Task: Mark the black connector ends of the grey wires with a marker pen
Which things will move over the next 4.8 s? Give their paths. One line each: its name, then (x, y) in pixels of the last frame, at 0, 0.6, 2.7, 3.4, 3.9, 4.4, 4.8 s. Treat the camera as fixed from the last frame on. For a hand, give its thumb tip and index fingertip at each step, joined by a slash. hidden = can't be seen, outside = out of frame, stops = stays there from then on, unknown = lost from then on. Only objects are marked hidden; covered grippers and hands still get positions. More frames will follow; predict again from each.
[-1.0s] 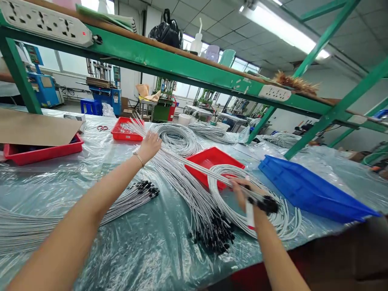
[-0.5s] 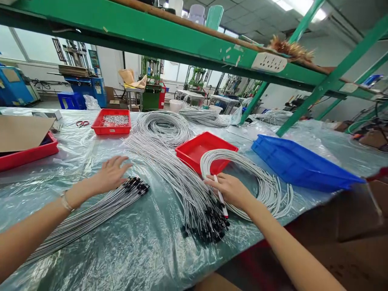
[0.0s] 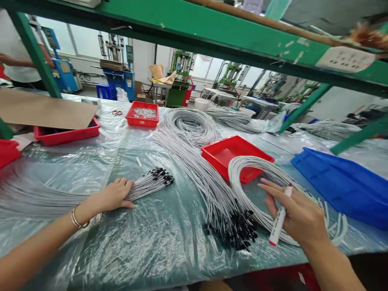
white marker pen with red ends: (281, 216) (199, 221) (165, 216) (185, 212) (182, 215) (179, 216) (186, 203)
large bundle of grey wires with black connectors: (67, 203) (63, 211) (81, 196) stops
single grey wire with black connector: hidden hidden (136, 213) (53, 228) (57, 232) (56, 233) (61, 230)
left hand: (133, 205)/(131, 186) (122, 192)/(123, 192) unknown
right hand: (265, 194)/(257, 184) (192, 199)/(182, 194) (151, 200)/(155, 206) (160, 203)/(161, 210) (159, 211)/(164, 224) (158, 212)/(165, 225) (166, 201)/(167, 213)

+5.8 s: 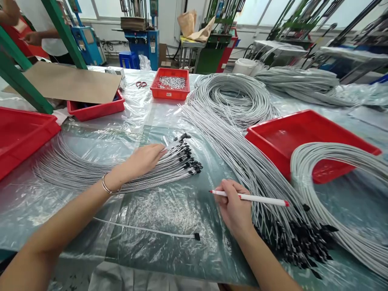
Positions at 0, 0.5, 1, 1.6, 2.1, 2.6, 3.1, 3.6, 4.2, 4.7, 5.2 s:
white marker pen with red ends: (250, 197) (261, 204) (237, 204) (239, 204) (230, 208) (223, 212) (223, 212) (226, 212) (225, 212) (240, 218) (216, 227)
small bunch of grey wires with black connectors: (109, 170) (104, 183) (114, 193) (108, 193) (110, 192) (115, 193) (115, 194) (115, 194) (116, 194) (116, 193) (111, 193)
left hand: (167, 153)/(161, 159) (178, 186)/(169, 194) (198, 214)/(184, 213) (184, 202)/(172, 205) (182, 202)/(168, 199) (180, 199)/(168, 195) (178, 200)/(168, 196) (179, 201)/(168, 197) (179, 201)/(168, 196) (181, 200)/(168, 196) (184, 203)/(175, 204)
right hand: (221, 180)/(219, 195) (232, 176)/(227, 185) (211, 179)/(206, 185) (211, 185)/(210, 195) (199, 195)/(203, 205) (193, 198)/(199, 211) (192, 198)/(199, 212) (196, 196)/(201, 208) (195, 196)/(200, 207) (210, 194)/(207, 201) (193, 207)/(194, 197)

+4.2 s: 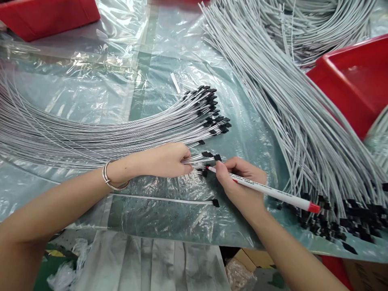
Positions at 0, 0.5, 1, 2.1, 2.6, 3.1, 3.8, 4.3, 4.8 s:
white marker pen with red ends: (264, 189) (302, 205) (246, 206) (248, 231) (234, 233) (318, 223) (258, 190) (260, 191) (344, 206)
small bunch of grey wires with black connectors: (100, 166) (98, 165) (89, 167) (83, 173) (83, 175) (89, 172) (95, 175) (98, 176) (92, 177)
left hand: (192, 170)/(179, 166) (195, 170)/(177, 165) (202, 175)/(187, 175) (210, 179)/(191, 182) (211, 180)/(191, 181) (202, 176)/(185, 177) (198, 175)/(184, 176) (198, 175)/(185, 177) (212, 176)/(189, 180)
right hand: (216, 164)/(221, 178) (246, 164)/(236, 172) (213, 178)/(215, 165) (222, 190)/(222, 187) (217, 197)/(217, 193) (244, 176)/(237, 182) (211, 169)/(213, 181) (212, 170)/(216, 185) (293, 164)/(281, 174)

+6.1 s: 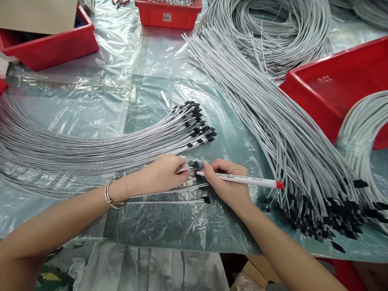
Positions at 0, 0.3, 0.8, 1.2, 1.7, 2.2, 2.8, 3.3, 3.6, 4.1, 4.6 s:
white marker pen with red ends: (241, 179) (242, 179) (270, 172) (269, 173) (242, 179) (240, 181) (252, 176) (254, 183) (240, 181) (240, 182) (244, 178)
small bunch of grey wires with black connectors: (97, 185) (96, 186) (90, 187) (85, 193) (89, 192) (90, 193) (87, 194) (86, 197) (86, 197) (91, 196) (89, 197)
left hand: (191, 173)/(175, 174) (191, 174)/(175, 175) (193, 180)/(174, 185) (194, 172)/(190, 175) (193, 176)/(181, 181) (192, 176)/(179, 179) (194, 177)/(180, 182) (193, 179)/(185, 185) stops
right hand: (204, 165)/(212, 180) (205, 166)/(214, 182) (234, 154)/(233, 172) (233, 155)/(233, 173) (205, 164)/(207, 179) (203, 166)/(208, 181) (215, 159)/(215, 175) (217, 163)/(213, 178) (203, 166)/(204, 181) (204, 168)/(207, 183) (208, 166)/(209, 180)

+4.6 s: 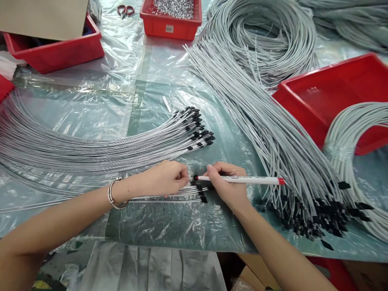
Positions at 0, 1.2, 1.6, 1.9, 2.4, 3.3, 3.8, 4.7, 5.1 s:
white marker pen with red ends: (241, 179) (240, 181) (237, 182) (241, 179) (295, 177) (276, 166) (243, 170) (237, 172) (252, 178)
large bundle of grey wires with black connectors: (100, 155) (88, 156) (76, 145) (84, 142) stops
small bunch of grey wires with black connectors: (100, 192) (104, 210) stops
small bunch of grey wires with black connectors: hidden hidden hidden (76, 149) (65, 163) (71, 190) (76, 184) (75, 182) (83, 181)
left hand: (193, 180)/(184, 187) (178, 154)/(171, 148) (167, 117)/(164, 121) (174, 117)/(168, 122) (191, 133)/(179, 141) (214, 170)/(198, 177) (209, 152)/(190, 159) (206, 161)/(185, 167) (194, 168)/(176, 172)
right hand: (207, 167)/(209, 181) (218, 169)/(216, 182) (214, 172)/(215, 185) (218, 169)/(219, 183) (286, 141)/(246, 147) (247, 114)/(209, 126) (212, 142)/(213, 162) (207, 152)/(209, 166) (215, 156)/(213, 164)

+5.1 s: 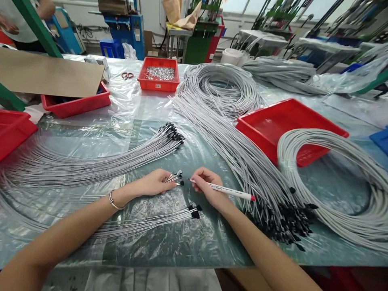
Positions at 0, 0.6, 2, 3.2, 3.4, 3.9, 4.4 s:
white marker pen with red ends: (223, 189) (213, 190) (226, 179) (213, 187) (216, 181) (227, 176) (215, 183)
small bunch of grey wires with black connectors: (94, 199) (105, 193) (100, 193) (103, 196) stops
left hand: (181, 185)/(168, 190) (179, 190)/(168, 198) (181, 184)/(174, 190) (178, 188)/(171, 192) (177, 188)/(171, 192) (181, 183)/(177, 186) (182, 190)/(174, 193)
right hand: (195, 174)/(196, 181) (186, 182)/(193, 194) (202, 171)/(202, 185) (186, 181)/(194, 193) (190, 177)/(195, 189) (204, 167)/(212, 181) (191, 175)/(194, 187)

